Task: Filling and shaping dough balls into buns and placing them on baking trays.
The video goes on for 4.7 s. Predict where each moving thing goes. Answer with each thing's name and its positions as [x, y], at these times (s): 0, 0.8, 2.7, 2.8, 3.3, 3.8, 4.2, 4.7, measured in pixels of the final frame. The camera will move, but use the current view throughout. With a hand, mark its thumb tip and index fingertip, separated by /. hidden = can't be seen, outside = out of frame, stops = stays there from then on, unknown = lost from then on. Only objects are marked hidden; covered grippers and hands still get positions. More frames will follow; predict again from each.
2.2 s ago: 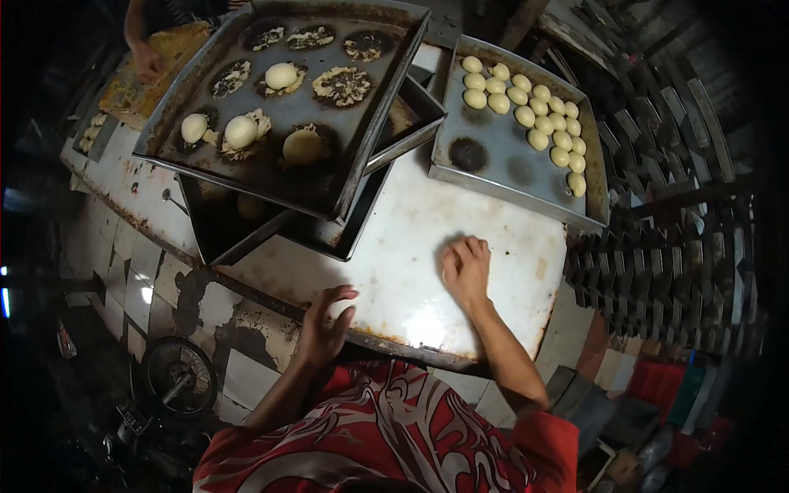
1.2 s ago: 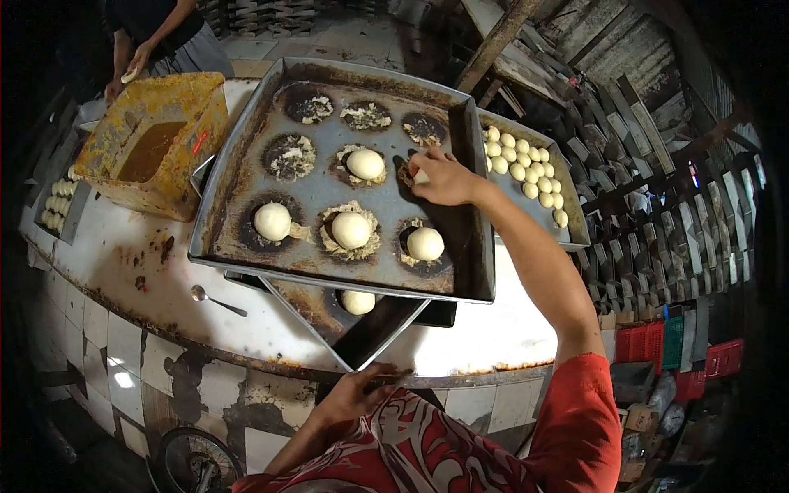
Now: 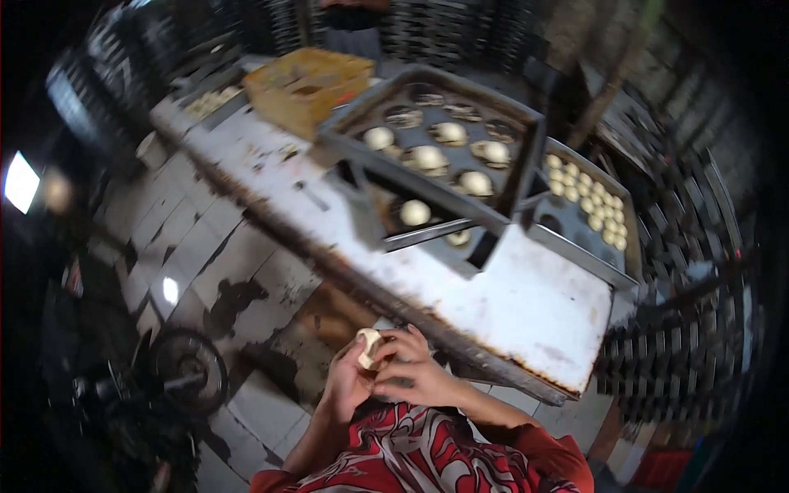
pale dough ball: [369, 348] [252, 261] [238, 142] [236, 159] [237, 227] [250, 260] [351, 326] [440, 365]
metal spoon: [311, 195] [315, 186] [285, 154] [301, 178] stops
left hand: [351, 336]/[376, 333] [247, 258]/[253, 251] [229, 135]/[246, 133] [224, 162]/[239, 152] [229, 231]/[246, 222] [237, 256]/[257, 246] [335, 297]/[350, 302] [451, 346]/[466, 321]
right hand: [385, 379]/[388, 368] [318, 196]/[324, 190] [294, 158]/[294, 155] [309, 181]/[309, 180] [236, 198]/[239, 201] [262, 272]/[253, 258] [349, 350]/[370, 333] [447, 370]/[460, 362]

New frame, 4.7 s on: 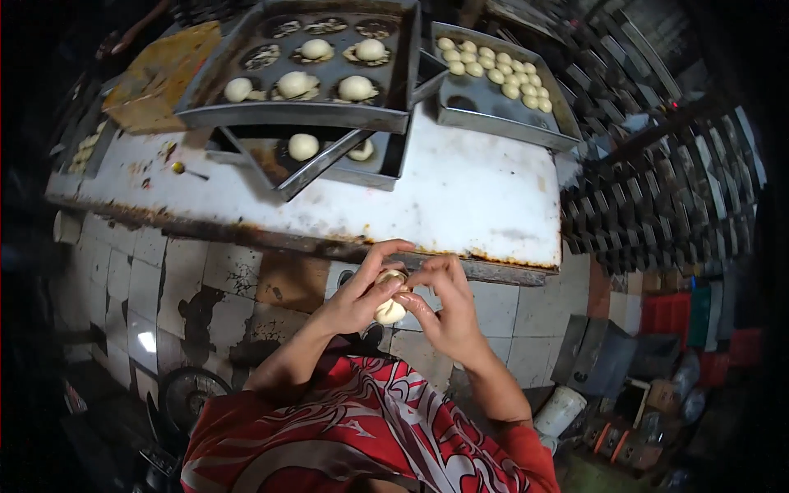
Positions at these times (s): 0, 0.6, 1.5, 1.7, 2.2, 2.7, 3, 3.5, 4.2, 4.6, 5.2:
pale dough ball: [391, 299] [429, 214] hidden hidden [462, 163] [257, 52] stops
pale dough ball: [510, 91] [510, 91] [510, 91] [510, 91] [510, 91] [510, 91] [510, 91] [434, 146] [255, 304] [206, 325] [156, 204]
metal spoon: [189, 171] [189, 171] [189, 171] [189, 171] [189, 171] [189, 171] [189, 171] [189, 171] [189, 171] [189, 171] [176, 154]
left hand: [394, 274]/[399, 240] [432, 197]/[438, 198] [372, 268]/[360, 253] [388, 251]/[381, 234] [319, 239]/[328, 231] [286, 257]/[299, 261] [313, 250]/[324, 267] [354, 268]/[360, 262] [243, 351]/[237, 327] [210, 323]/[208, 312] [155, 206]/[158, 195]
right hand: [400, 302]/[410, 289] [422, 229]/[431, 208] [481, 192]/[482, 195] [481, 219]/[479, 211] [453, 164]/[435, 148] [267, 25]/[268, 14] [492, 46]/[501, 54] [506, 85]/[507, 82] [193, 295]/[201, 318] [213, 215]/[216, 213] [179, 160]/[183, 158]

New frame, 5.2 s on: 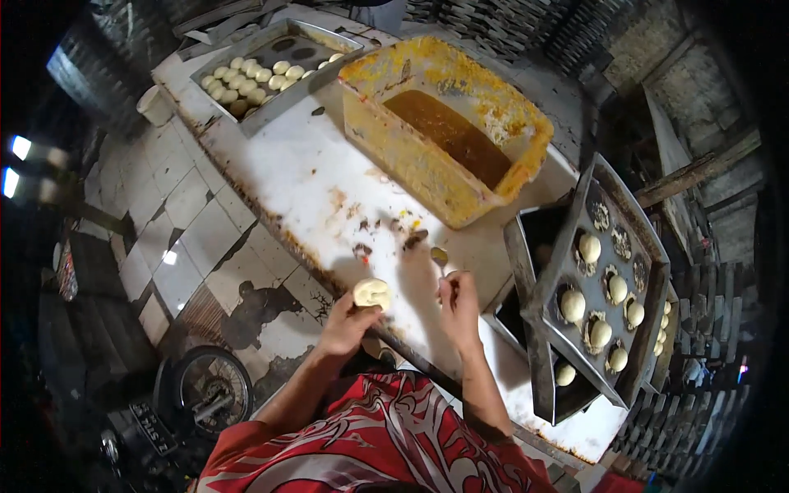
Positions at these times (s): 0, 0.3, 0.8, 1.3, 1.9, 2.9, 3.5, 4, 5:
pale dough ball: [371, 295] [404, 267] [369, 199] [373, 321] [352, 422] [517, 435] [570, 417] [591, 375] [626, 246]
metal spoon: [441, 267] [426, 172] [401, 240] [425, 276] [434, 286] stops
left hand: [382, 312]/[383, 291] [380, 273]/[403, 252] [329, 181]/[365, 190] [361, 322]/[381, 313] [355, 443]/[356, 423] [519, 450]/[521, 440] [579, 429]/[584, 416] [558, 447]/[564, 435] [517, 435]/[514, 429]
right hand: [442, 281]/[447, 279] [428, 192]/[429, 192] [405, 246]/[405, 244] [422, 299]/[414, 295] [363, 439]/[353, 431] [530, 454]/[528, 449] [587, 413]/[585, 409] [583, 415]/[584, 413] [672, 246]/[670, 238]

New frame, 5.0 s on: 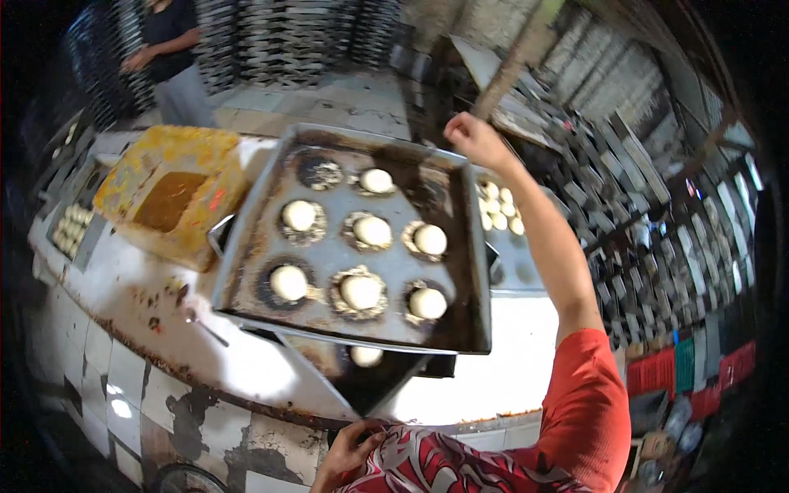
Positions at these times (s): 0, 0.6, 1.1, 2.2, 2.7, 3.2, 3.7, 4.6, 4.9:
pale dough ball: [485, 222] [480, 228] outside [143, 318] [116, 306] [117, 262] [152, 370] [312, 445] [480, 377]
metal spoon: [206, 324] [206, 324] [206, 324] [137, 194] [139, 220] [143, 248] [200, 334] [208, 342] [208, 342]
left hand: [381, 436]/[383, 429] [432, 446]/[427, 437] outside/[326, 491] [149, 344]/[154, 317] [127, 318]/[145, 317] [100, 265]/[121, 254] [142, 378]/[140, 347] [312, 458]/[312, 442] [489, 390]/[486, 371]
right hand: [451, 141]/[450, 136] [475, 223]/[484, 218] outside [140, 213]/[143, 209] [181, 226]/[183, 229] [141, 257]/[138, 251] [203, 341]/[201, 334] [326, 453]/[321, 443] [488, 414]/[480, 402]

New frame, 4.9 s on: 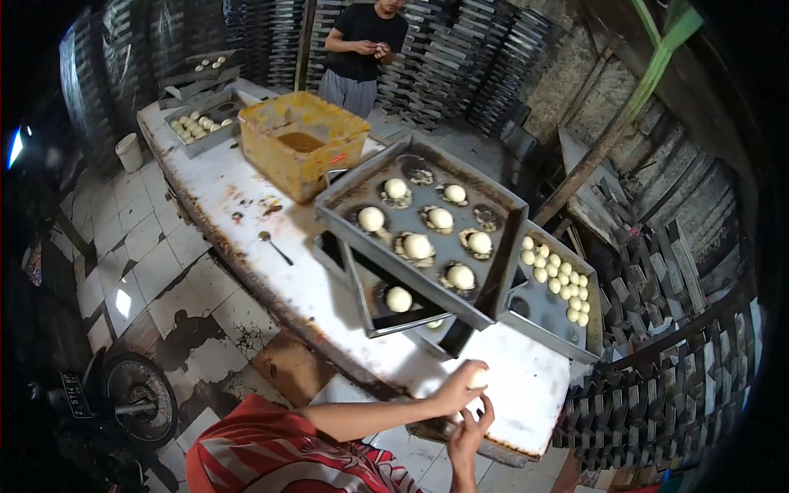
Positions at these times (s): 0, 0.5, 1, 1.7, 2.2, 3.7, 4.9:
pale dough ball: [477, 380] hidden hidden [492, 220] stops
pale dough ball: [540, 275] [540, 275] [540, 275] [540, 275] [535, 276] [221, 307] [196, 212]
left hand: [481, 390]/[485, 370] [414, 417]/[417, 389] [390, 415]/[402, 405] [333, 359]/[337, 369] [410, 398]/[412, 401] [211, 310]/[225, 298] [185, 198]/[201, 204]
right hand: [469, 422]/[467, 406] [491, 390]/[490, 389] [469, 415]/[468, 407] [551, 212]/[556, 212] [528, 276]/[533, 277] [261, 246]/[265, 240] [293, 147]/[297, 153]

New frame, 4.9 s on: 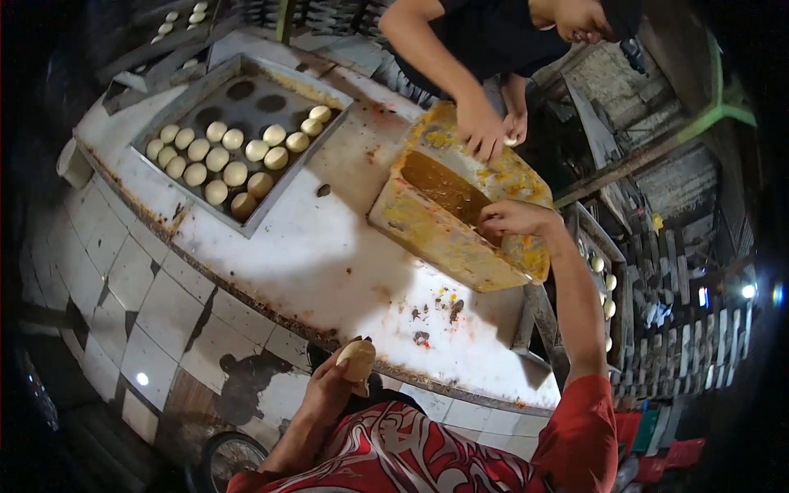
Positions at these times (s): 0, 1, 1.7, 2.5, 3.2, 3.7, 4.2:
pale dough ball: [356, 360] [412, 355] [456, 293] [463, 416] [512, 458] [562, 434] [586, 422]
metal spoon: hidden hidden [529, 240] [478, 351] stops
left hand: [343, 360]/[360, 345] [412, 368]/[417, 348] [444, 288]/[462, 279] [470, 433]/[463, 396] [510, 466]/[515, 451] [569, 427]/[570, 429] [602, 413]/[597, 393]
right hand: [486, 233]/[482, 234] [491, 229]/[489, 226] [548, 253]/[545, 256] [483, 391]/[476, 392] [527, 469]/[533, 467] [565, 451]/[574, 446] [598, 420]/[601, 413]

